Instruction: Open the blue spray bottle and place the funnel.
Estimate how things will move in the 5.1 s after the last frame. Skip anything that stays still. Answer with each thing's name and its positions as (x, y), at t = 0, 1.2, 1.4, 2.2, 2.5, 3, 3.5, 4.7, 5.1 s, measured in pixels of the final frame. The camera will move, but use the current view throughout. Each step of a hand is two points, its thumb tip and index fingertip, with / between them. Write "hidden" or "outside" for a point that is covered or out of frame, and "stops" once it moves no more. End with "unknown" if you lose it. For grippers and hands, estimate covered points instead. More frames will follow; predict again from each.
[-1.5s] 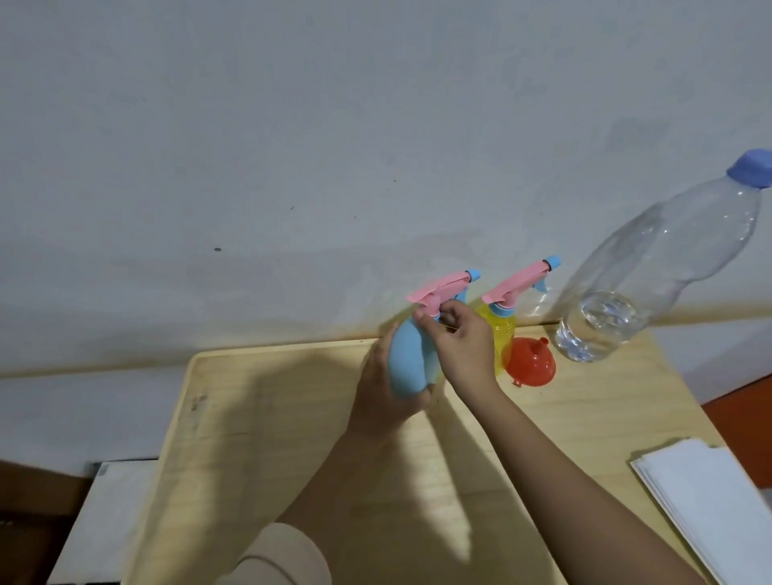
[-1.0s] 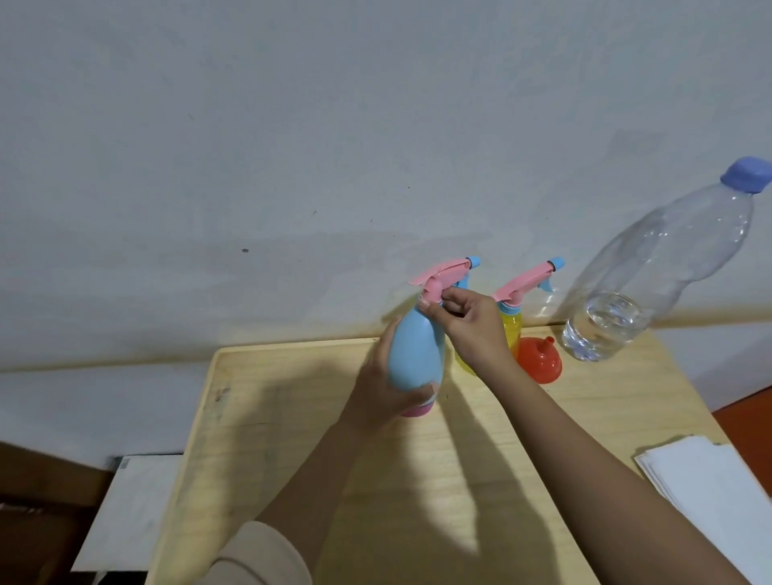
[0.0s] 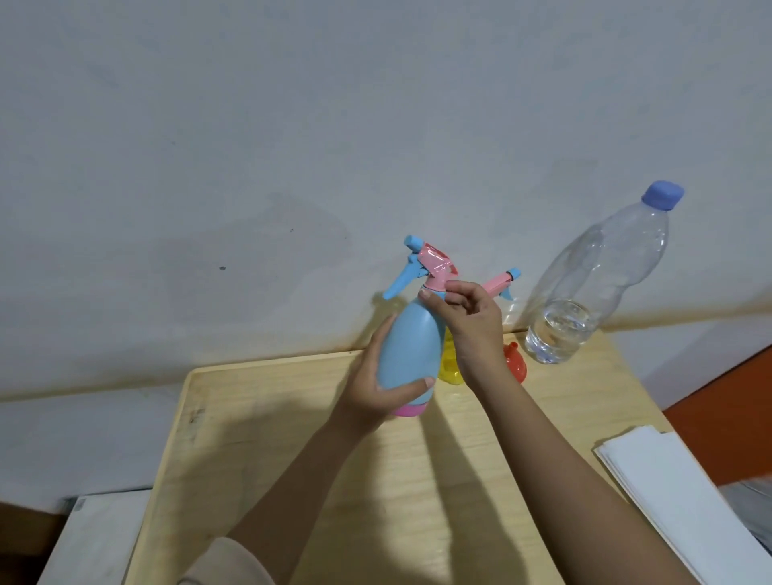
light blue spray bottle body: (411, 352) (385, 372) (381, 381) (388, 406) (393, 404) (396, 403) (402, 402) (402, 411) (403, 411)
pink and blue trigger spray head: (432, 262) (544, 188) (526, 247) (448, 403) (447, 403) (451, 411) stops
red plastic funnel: (514, 362) (514, 362) (514, 362) (514, 362) (514, 362) (504, 360) (512, 370) (473, 382) (439, 378)
left hand: (432, 381)/(402, 317) (411, 399)/(374, 337) (406, 407)/(368, 346) (410, 422)/(374, 369) (414, 414)/(379, 372) (414, 409)/(378, 372) (423, 409)/(391, 371) (422, 422)/(395, 380) (417, 422)/(392, 378)
right hand: (422, 292)/(439, 286) (503, 211)/(501, 205) (492, 271)/(493, 271) (445, 426)/(450, 417) (451, 422)/(460, 425) (490, 371)/(512, 341) (491, 385)/(510, 349) (453, 388)/(481, 365) (417, 388)/(448, 354)

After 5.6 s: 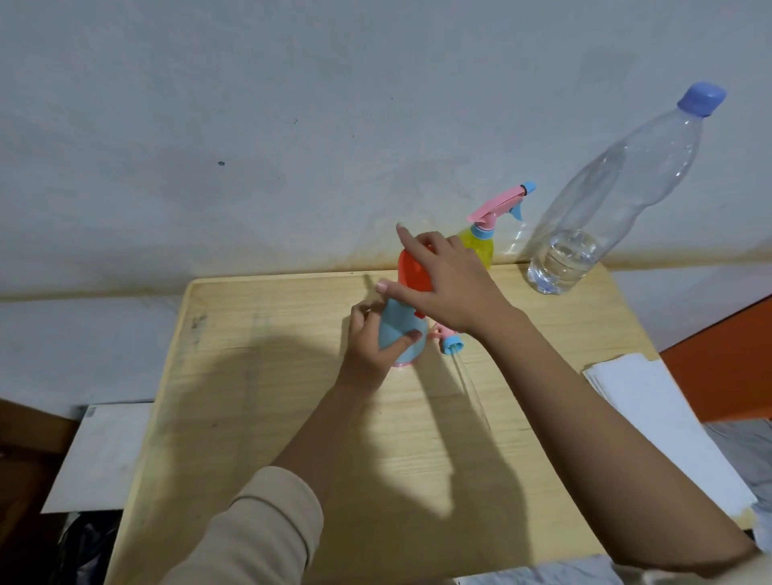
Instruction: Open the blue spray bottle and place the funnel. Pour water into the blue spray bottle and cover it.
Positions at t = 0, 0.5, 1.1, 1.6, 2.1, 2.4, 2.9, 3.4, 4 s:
red plastic funnel: (415, 271) (396, 275) (411, 278) stops
large clear plastic water bottle: (619, 195) (619, 195) (619, 195) (629, 194) (654, 271) (653, 352) (633, 367) (649, 367) (631, 363)
blue-purple screw cap: (701, 99) (701, 99) (701, 99) (705, 101) (769, 172) outside outside outside outside
left hand: (417, 333)/(396, 303) (419, 333)/(387, 306) (606, 284)/(575, 249) (678, 165)/(638, 123) (726, 254)/(679, 189) (736, 344)/(692, 266) outside outside outside
right hand: (381, 279)/(400, 219) (366, 279)/(384, 237) (599, 281)/(618, 262) (621, 210)/(621, 192) (624, 294)/(646, 262) (632, 380)/(647, 334) (611, 390)/(676, 330) (613, 382)/(658, 338) (597, 378)/(653, 340)

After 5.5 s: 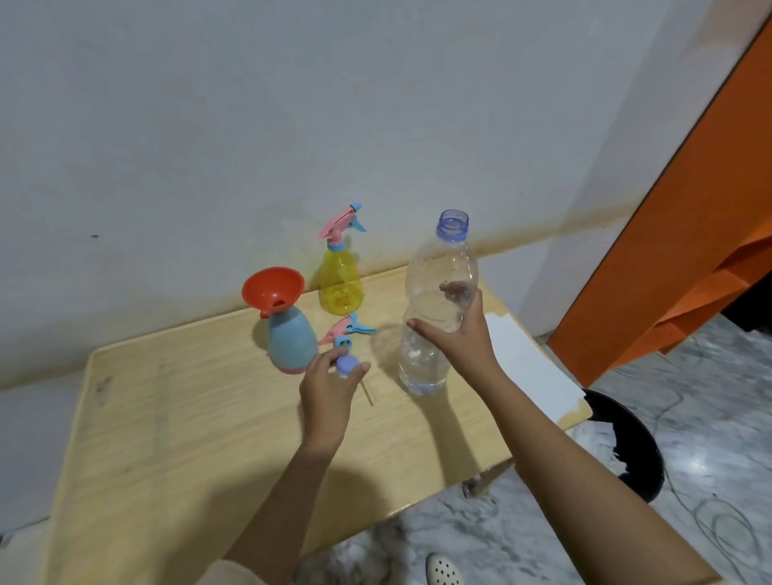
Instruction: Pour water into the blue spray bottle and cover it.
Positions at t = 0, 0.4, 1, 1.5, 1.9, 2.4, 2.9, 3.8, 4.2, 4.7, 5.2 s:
large clear plastic water bottle: (437, 308) (439, 305) (417, 295) (408, 295) (410, 291) (417, 289) (417, 288) (416, 281) (409, 290) (432, 279) (445, 267)
blue-purple screw cap: (346, 364) (336, 425) stops
left hand: (368, 359)/(353, 346) (358, 430)/(338, 414) (440, 267)/(383, 221) (350, 277)/(312, 271) (360, 269)/(313, 263) (369, 275)/(308, 279) (360, 271)/(306, 283) (350, 274)/(305, 289) (365, 262)/(301, 265) (436, 243)/(387, 205) (469, 250)/(429, 201)
right hand: (411, 324)/(445, 289) (406, 343)/(447, 290) (400, 343)/(429, 289) (425, 327)/(408, 263) (427, 325)/(407, 259) (437, 311)/(404, 256) (434, 304)/(400, 255) (432, 293)/(395, 246) (427, 316)/(398, 256) (428, 325)/(445, 257) (426, 312)/(451, 262)

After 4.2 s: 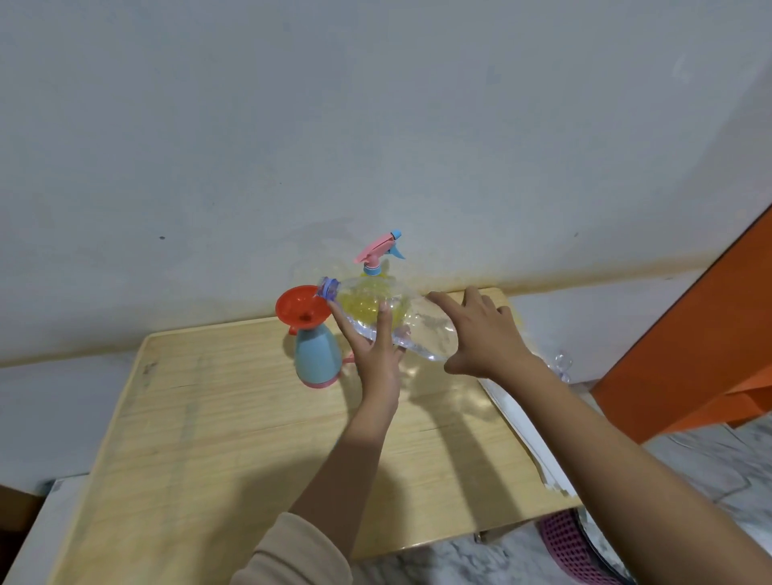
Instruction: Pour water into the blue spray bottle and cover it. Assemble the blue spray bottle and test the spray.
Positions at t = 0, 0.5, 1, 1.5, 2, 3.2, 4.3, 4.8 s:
light blue spray bottle body: (317, 355) (317, 355) (317, 355) (317, 355) (317, 355) (301, 362) (299, 366) (295, 365)
pink and blue trigger spray head: (351, 357) (351, 357) (351, 357) (351, 357) (351, 357) (351, 357) (357, 348) (336, 302)
red plastic funnel: (303, 308) (303, 308) (303, 308) (303, 308) (303, 308) (377, 323) (377, 426) (377, 426)
large clear plastic water bottle: (434, 328) (459, 320) (476, 309) (488, 324) stops
left hand: (391, 297)/(331, 291) (465, 289)/(420, 246) (500, 299)/(464, 245) (501, 325)/(475, 275) (369, 361)/(360, 348) (308, 357)/(289, 334) (304, 364)/(284, 339) (301, 359)/(283, 335)
right hand: (448, 358)/(428, 292) (449, 366)/(476, 299) (449, 354)/(483, 303) (458, 368)/(492, 331) (411, 379)/(422, 355) (355, 346)/(393, 310) (353, 352)/(368, 346) (335, 318)/(339, 321)

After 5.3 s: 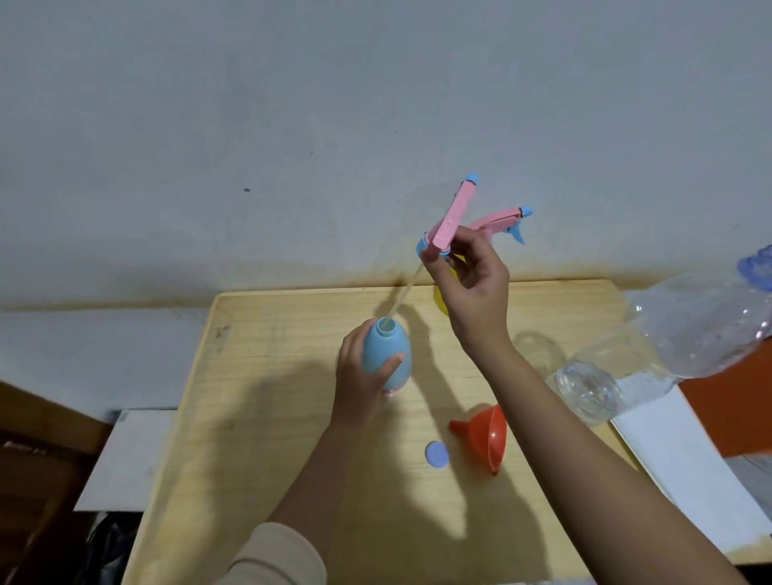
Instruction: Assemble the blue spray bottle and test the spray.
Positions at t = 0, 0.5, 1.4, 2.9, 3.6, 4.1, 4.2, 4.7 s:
light blue spray bottle body: (387, 353) (385, 356) (412, 339) (422, 309) (440, 316) (451, 373) (437, 384) (392, 509)
pink and blue trigger spray head: (452, 220) (395, 296) (432, 257) (478, 180) (485, 208) (451, 270) (430, 272) (368, 391)
left hand: (403, 354)/(377, 321) (403, 354)/(372, 315) (439, 369)/(403, 304) (445, 360)/(406, 257) (482, 369)/(406, 267) (476, 450)/(425, 336) (494, 449)/(423, 347) (416, 556)/(392, 459)
right hand: (427, 248)/(432, 240) (384, 326)/(385, 307) (405, 290)/(417, 273) (443, 227)/(432, 195) (448, 245)/(459, 252) (441, 316)/(433, 309) (421, 335)/(435, 309) (344, 428)/(324, 410)

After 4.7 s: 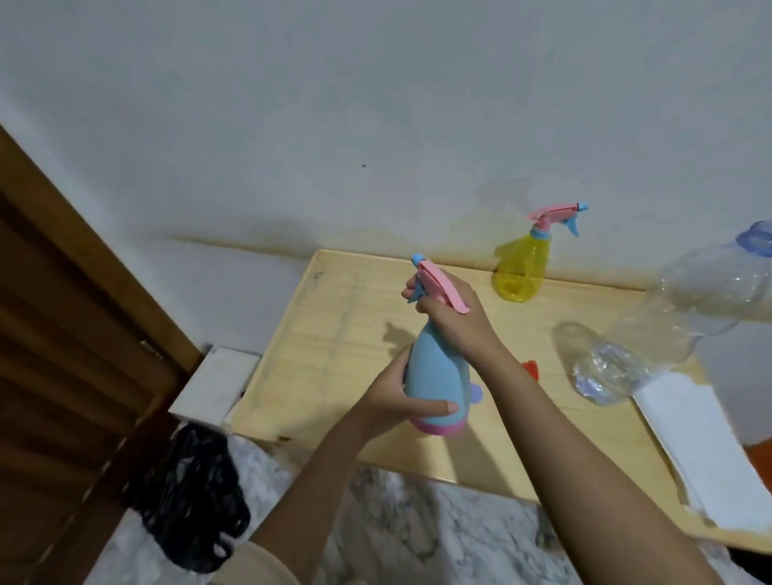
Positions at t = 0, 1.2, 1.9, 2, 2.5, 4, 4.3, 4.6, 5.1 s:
light blue spray bottle body: (438, 374) (350, 434) (348, 438) (336, 431) (384, 328) (430, 245) (429, 245) (430, 248) (432, 253)
pink and blue trigger spray head: (438, 283) (346, 337) (351, 341) (342, 336) (403, 257) (446, 213) (446, 212) (445, 212) (448, 220)
left hand: (449, 410)/(441, 353) (312, 399)/(302, 392) (298, 393)/(291, 389) (301, 391)/(300, 384) (404, 336)/(390, 305) (438, 259)/(428, 241) stops
right hand: (419, 300)/(407, 290) (337, 345)/(336, 352) (336, 349)/(334, 344) (330, 347)/(328, 347) (385, 264)/(405, 255) (436, 218)/(462, 215) (436, 217)/(461, 215) (436, 216)/(460, 217) (458, 229)/(471, 221)

